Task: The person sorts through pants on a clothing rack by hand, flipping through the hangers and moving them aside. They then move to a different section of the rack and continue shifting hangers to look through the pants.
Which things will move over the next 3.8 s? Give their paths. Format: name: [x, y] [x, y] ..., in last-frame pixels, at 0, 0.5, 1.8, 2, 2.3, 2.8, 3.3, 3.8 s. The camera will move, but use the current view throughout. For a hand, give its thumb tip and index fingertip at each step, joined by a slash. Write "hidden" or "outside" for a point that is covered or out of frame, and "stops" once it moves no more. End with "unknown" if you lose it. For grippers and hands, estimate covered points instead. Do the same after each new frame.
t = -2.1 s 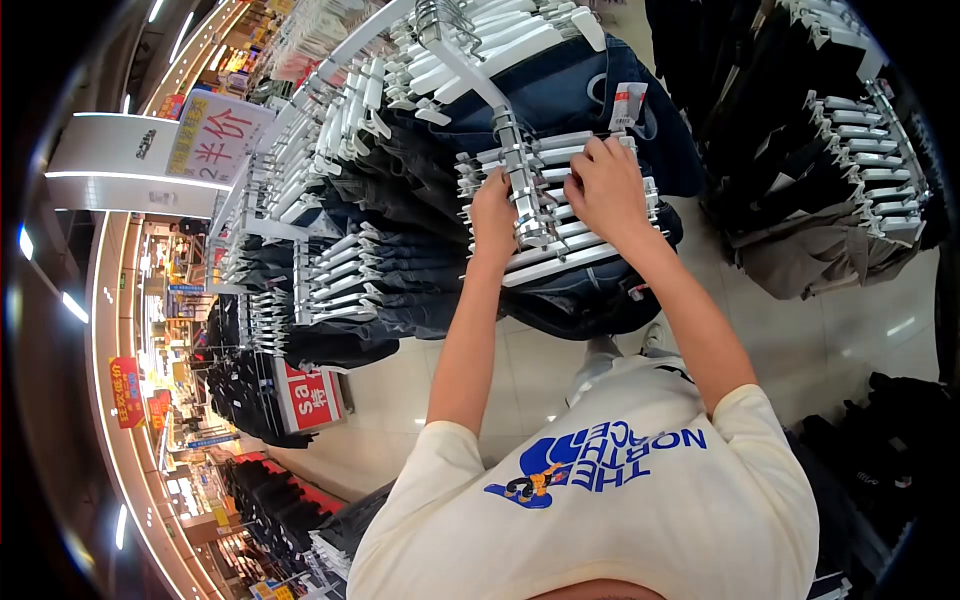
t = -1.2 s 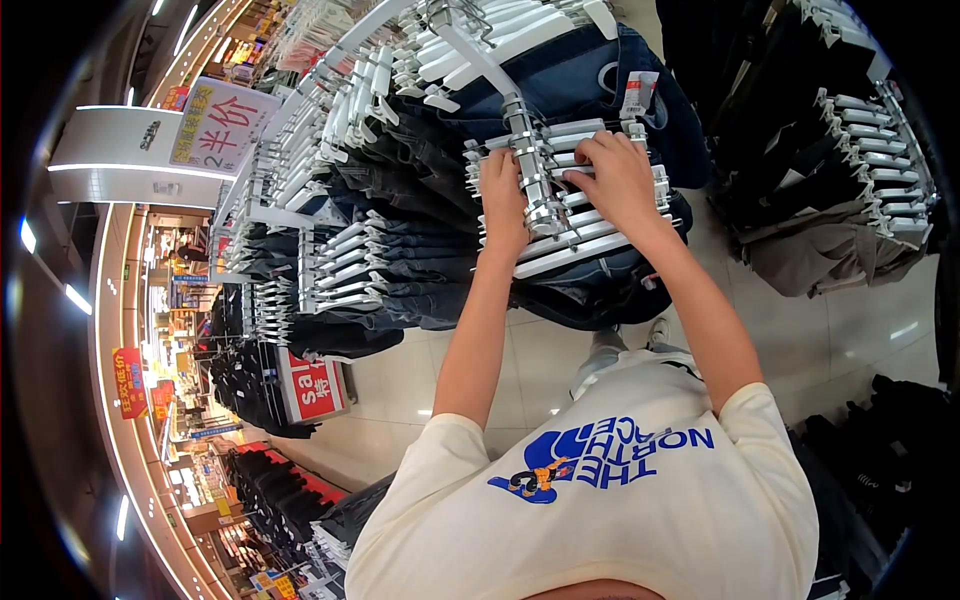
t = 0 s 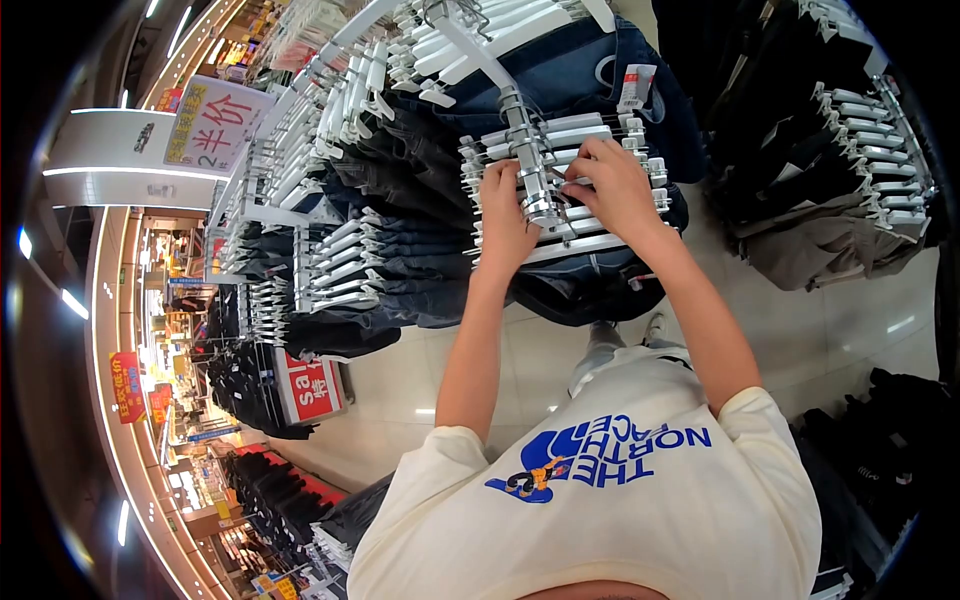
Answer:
left hand: [534, 210]/[529, 170] [544, 232]/[540, 212] [543, 227]/[534, 209] [542, 229]/[535, 212] [541, 233]/[524, 220] [562, 248]/[548, 239] [562, 239]/[548, 230] [560, 253]/[552, 242]
right hand: [569, 188]/[575, 181] [570, 186]/[574, 178] [601, 230]/[605, 222] [598, 222]/[604, 214] [591, 212]/[601, 207] [599, 213]/[605, 208] [611, 231]/[615, 217] [586, 258]/[587, 241]

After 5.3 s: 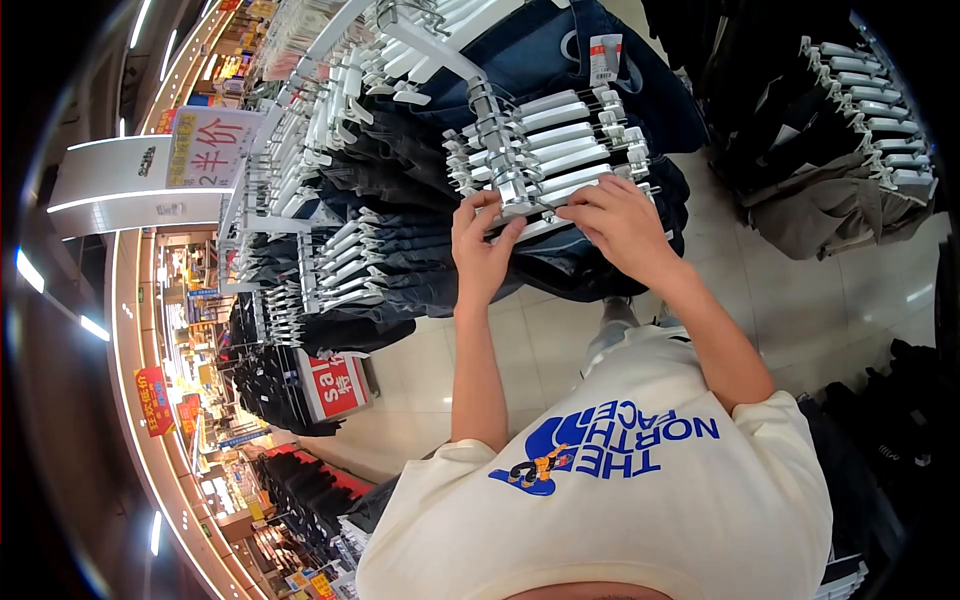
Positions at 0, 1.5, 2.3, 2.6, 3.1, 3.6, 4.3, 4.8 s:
left hand: [523, 223]/[505, 205] [523, 214]/[505, 199] [524, 220]/[508, 205] [520, 236]/[503, 213] [533, 294]/[473, 276] [538, 280]/[478, 261] [527, 294]/[522, 288] [476, 262]/[460, 247]
right hand: [583, 223]/[567, 213] [568, 206]/[566, 194] [564, 217]/[559, 201] [568, 226]/[564, 205] [567, 230]/[573, 211] [571, 234]/[573, 213] [551, 236]/[562, 216] [563, 210]/[559, 195]

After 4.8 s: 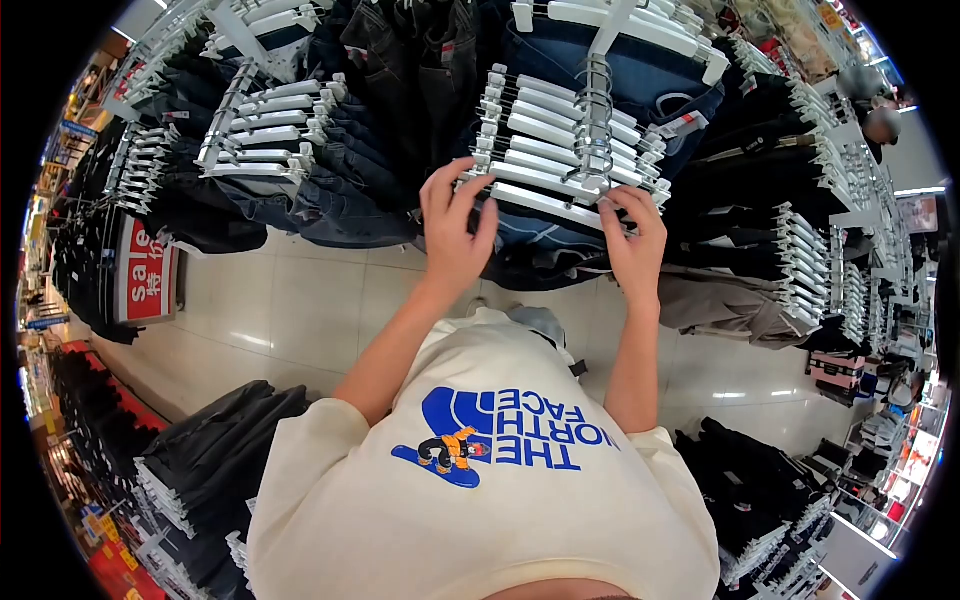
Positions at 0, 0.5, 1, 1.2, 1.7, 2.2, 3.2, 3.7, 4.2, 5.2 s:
left hand: [488, 203]/[488, 179] [540, 188]/[543, 168] [539, 192]/[536, 181] [538, 196]/[535, 185] [538, 193]/[548, 146] [554, 157]/[541, 151] [555, 141]/[550, 120] [553, 134]/[550, 119] [541, 129]/[562, 87] [545, 112]/[550, 80]
right hand: [603, 208]/[606, 194] [614, 203]/[611, 188] [606, 203]/[607, 184] [607, 205]/[609, 190] [606, 195]/[616, 175] [600, 188]/[615, 154] [600, 176]/[619, 143] [595, 170]/[615, 139] [592, 168]/[629, 122] [583, 165]/[618, 108]

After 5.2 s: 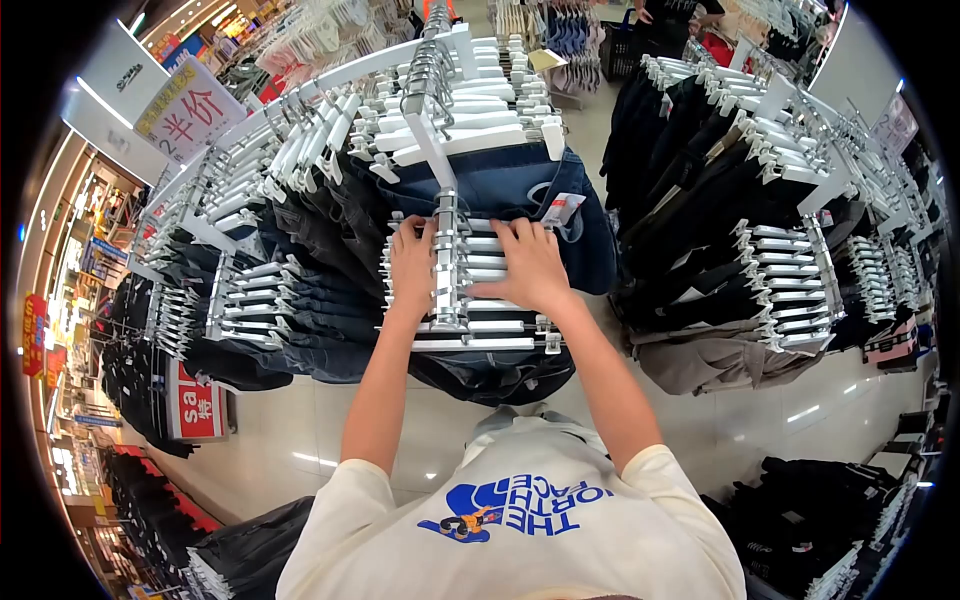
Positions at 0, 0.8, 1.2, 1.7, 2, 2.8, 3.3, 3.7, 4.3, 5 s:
dark pants on white clip hanger: [468, 135] [468, 135] [468, 135] [468, 135] [468, 135] [453, 140] [457, 144] [460, 146] [451, 143] [451, 145]
left hand: [438, 250]/[434, 219] [445, 263]/[436, 227] [440, 263]/[437, 228] [416, 182]/[398, 157] [406, 181]/[389, 149] [375, 168]/[376, 131] [382, 172]/[385, 130] [383, 177]/[382, 134] [375, 171]/[369, 132] [379, 152]/[371, 146]
right hand: [471, 294]/[496, 221] [473, 295]/[496, 228] [480, 284]/[492, 228] [485, 269]/[493, 234] [514, 213]/[506, 186] [510, 161]/[518, 137] [513, 153]/[523, 135] stops

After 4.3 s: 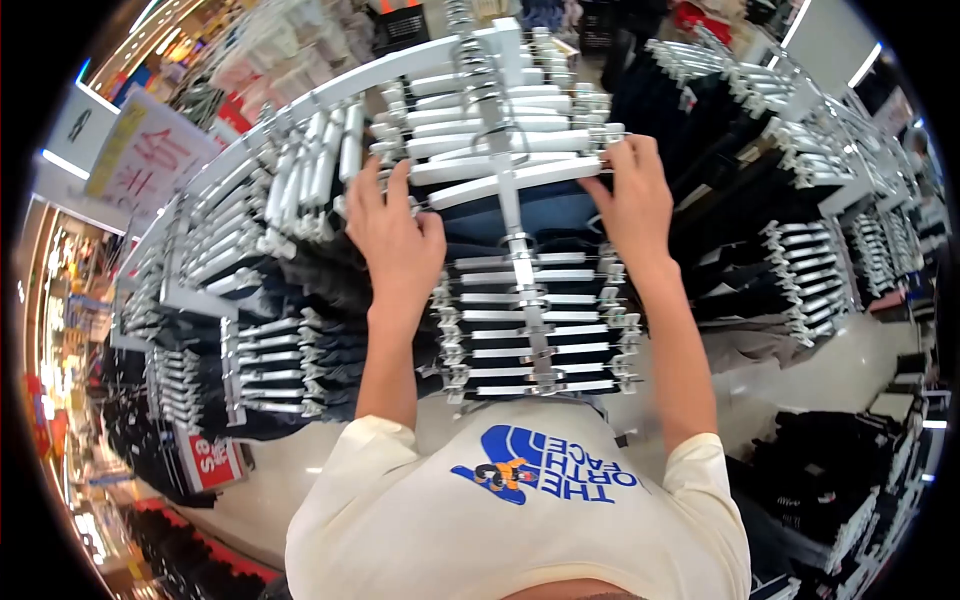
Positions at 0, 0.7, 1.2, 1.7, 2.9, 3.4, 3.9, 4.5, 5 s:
left hand: [419, 212]/[406, 162] [419, 187]/[404, 177] [426, 185]/[418, 177] [427, 189]/[420, 182] [428, 185]/[438, 170] [435, 173]/[441, 147] [439, 169]/[452, 145] [439, 169]/[452, 145] [435, 155]/[443, 145]
right hand: [588, 180]/[607, 160] [590, 180]/[611, 163] [599, 186]/[614, 168] [601, 180]/[628, 143] [608, 189]/[633, 157] [624, 163]/[637, 145] [620, 139]/[609, 151] [614, 152]/[593, 156] [611, 154]/[590, 151]

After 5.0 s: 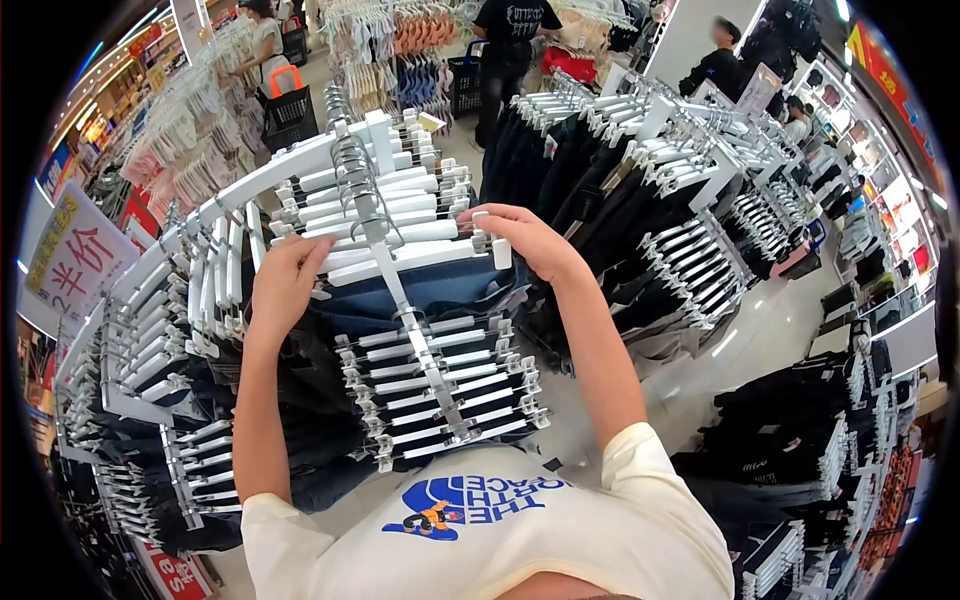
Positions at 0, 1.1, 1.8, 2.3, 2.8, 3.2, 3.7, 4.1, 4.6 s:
left hand: [325, 249]/[331, 238] [323, 247]/[326, 240] [323, 248]/[321, 245] [323, 249]/[319, 244] [325, 247]/[321, 244] [323, 247]/[321, 242] [324, 248]/[320, 242] [323, 248]/[319, 242] [367, 285]/[364, 252]
right hand: [475, 219]/[458, 220] [476, 218]/[455, 219] [475, 214]/[455, 214] [472, 212]/[456, 213] [470, 211]/[458, 216] [474, 214]/[467, 222] [471, 213]/[460, 221] [487, 212]/[478, 222] [498, 242]/[482, 228]

